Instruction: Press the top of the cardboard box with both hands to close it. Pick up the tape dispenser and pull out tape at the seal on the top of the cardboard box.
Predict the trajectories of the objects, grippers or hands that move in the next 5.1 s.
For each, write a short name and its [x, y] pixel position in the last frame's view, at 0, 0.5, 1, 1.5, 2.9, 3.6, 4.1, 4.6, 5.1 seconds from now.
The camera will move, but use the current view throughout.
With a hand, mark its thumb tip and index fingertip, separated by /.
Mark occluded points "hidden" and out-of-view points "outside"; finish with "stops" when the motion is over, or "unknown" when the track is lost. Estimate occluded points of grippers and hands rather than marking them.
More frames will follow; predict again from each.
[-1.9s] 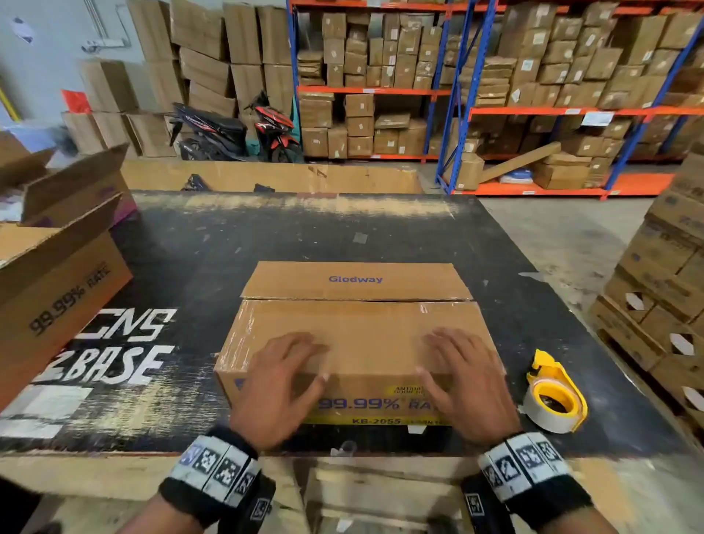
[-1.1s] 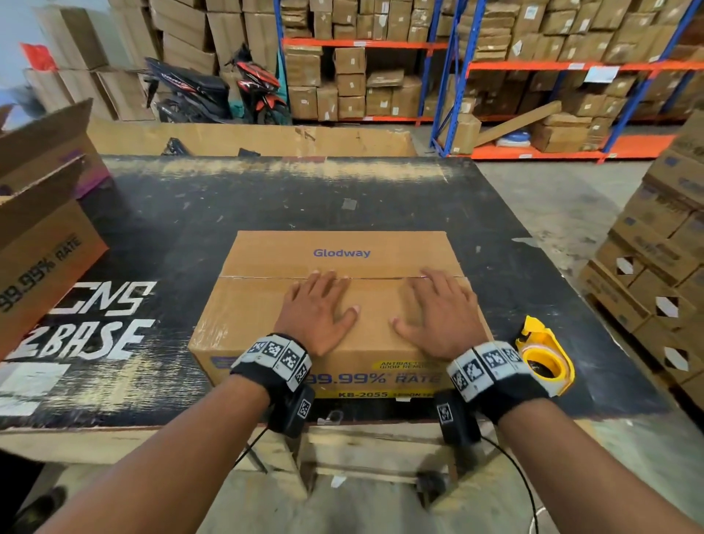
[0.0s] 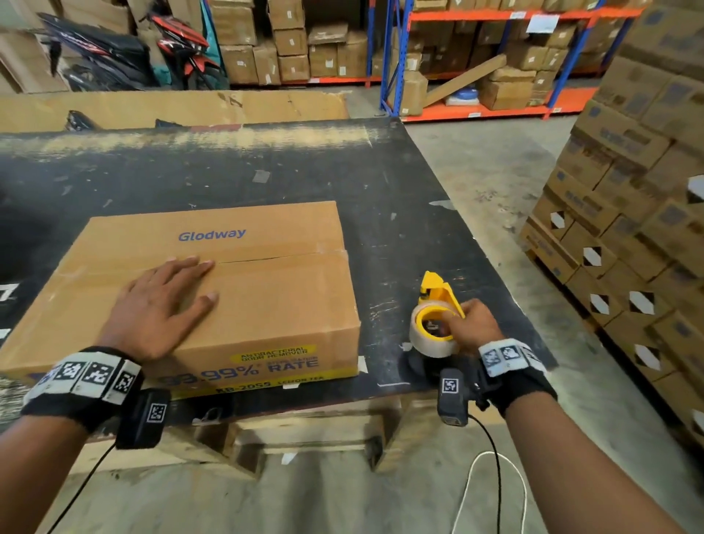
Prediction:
Glodway cardboard box: [204, 288] [195, 292] [183, 290] [176, 285] [176, 285] [195, 287] [226, 291] [231, 292] [223, 293]
yellow tape dispenser: [437, 317] [235, 205] [139, 218] outside outside [124, 210] [207, 208] [303, 197] [397, 224]
left hand: [212, 296]/[209, 265] [209, 294]/[209, 264] [81, 297]/[85, 261] [1, 258]/[18, 243] [43, 284]/[51, 259] [57, 303]/[64, 255] [101, 298]/[100, 243] [239, 291]/[224, 248] [244, 288]/[232, 248]
right hand: [434, 313]/[447, 324] [265, 210]/[279, 177] [205, 237]/[208, 197] [65, 252]/[53, 205] [72, 249]/[62, 218] [229, 242]/[197, 207] [268, 239]/[239, 213] [332, 229]/[299, 207] [399, 242]/[373, 230]

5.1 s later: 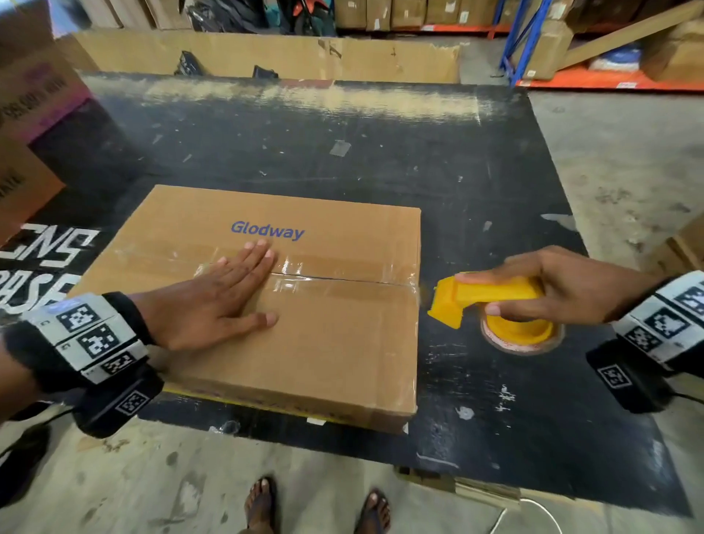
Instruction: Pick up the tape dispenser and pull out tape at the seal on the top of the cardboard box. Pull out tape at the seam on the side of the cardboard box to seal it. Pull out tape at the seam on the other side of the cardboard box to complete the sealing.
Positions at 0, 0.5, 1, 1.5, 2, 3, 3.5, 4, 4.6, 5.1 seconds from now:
Glodway cardboard box: [264, 295] [240, 296] stops
yellow tape dispenser: [500, 306] [536, 298] [557, 303] [438, 293] [363, 296] [385, 265] [363, 325] outside outside outside
left hand: [273, 320]/[276, 255] [323, 272]/[334, 237] [492, 192]/[525, 210] [434, 205]/[462, 196] [406, 159]/[423, 151] [408, 194]/[427, 196] [372, 245]/[413, 213] [367, 251]/[417, 218] [380, 442]/[441, 421] [394, 496]/[435, 489]
right hand: [493, 306]/[457, 273] [529, 303]/[512, 255] [532, 322]/[600, 256] [401, 317]/[489, 248] [329, 304]/[405, 239] [353, 258]/[412, 225] [326, 324]/[389, 274] outside/[393, 508] outside outside

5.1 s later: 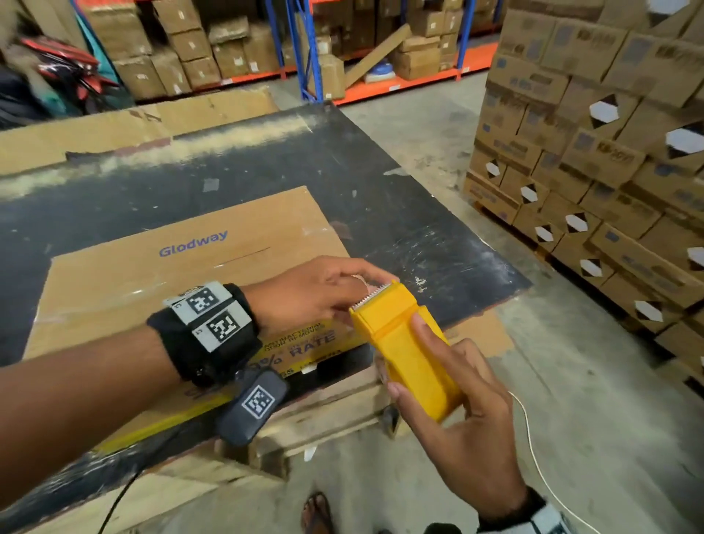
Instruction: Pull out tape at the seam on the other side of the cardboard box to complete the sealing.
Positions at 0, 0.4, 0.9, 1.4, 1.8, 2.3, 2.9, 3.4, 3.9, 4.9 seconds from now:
yellow tape dispenser: [407, 350] [308, 347] outside outside outside outside outside outside [97, 485] [387, 268]
left hand: [377, 296]/[396, 291] [274, 291]/[293, 265] outside/[15, 168] [43, 227]/[71, 219] [82, 249]/[104, 237] [58, 266]/[81, 256] [59, 268]/[83, 256] [25, 394]/[62, 346] [46, 379]/[85, 334] [333, 238]/[339, 242]
right hand: [393, 385]/[419, 320] [290, 391]/[316, 311] outside outside outside outside outside outside/[101, 483] [88, 499]/[115, 425] [394, 266]/[394, 261]

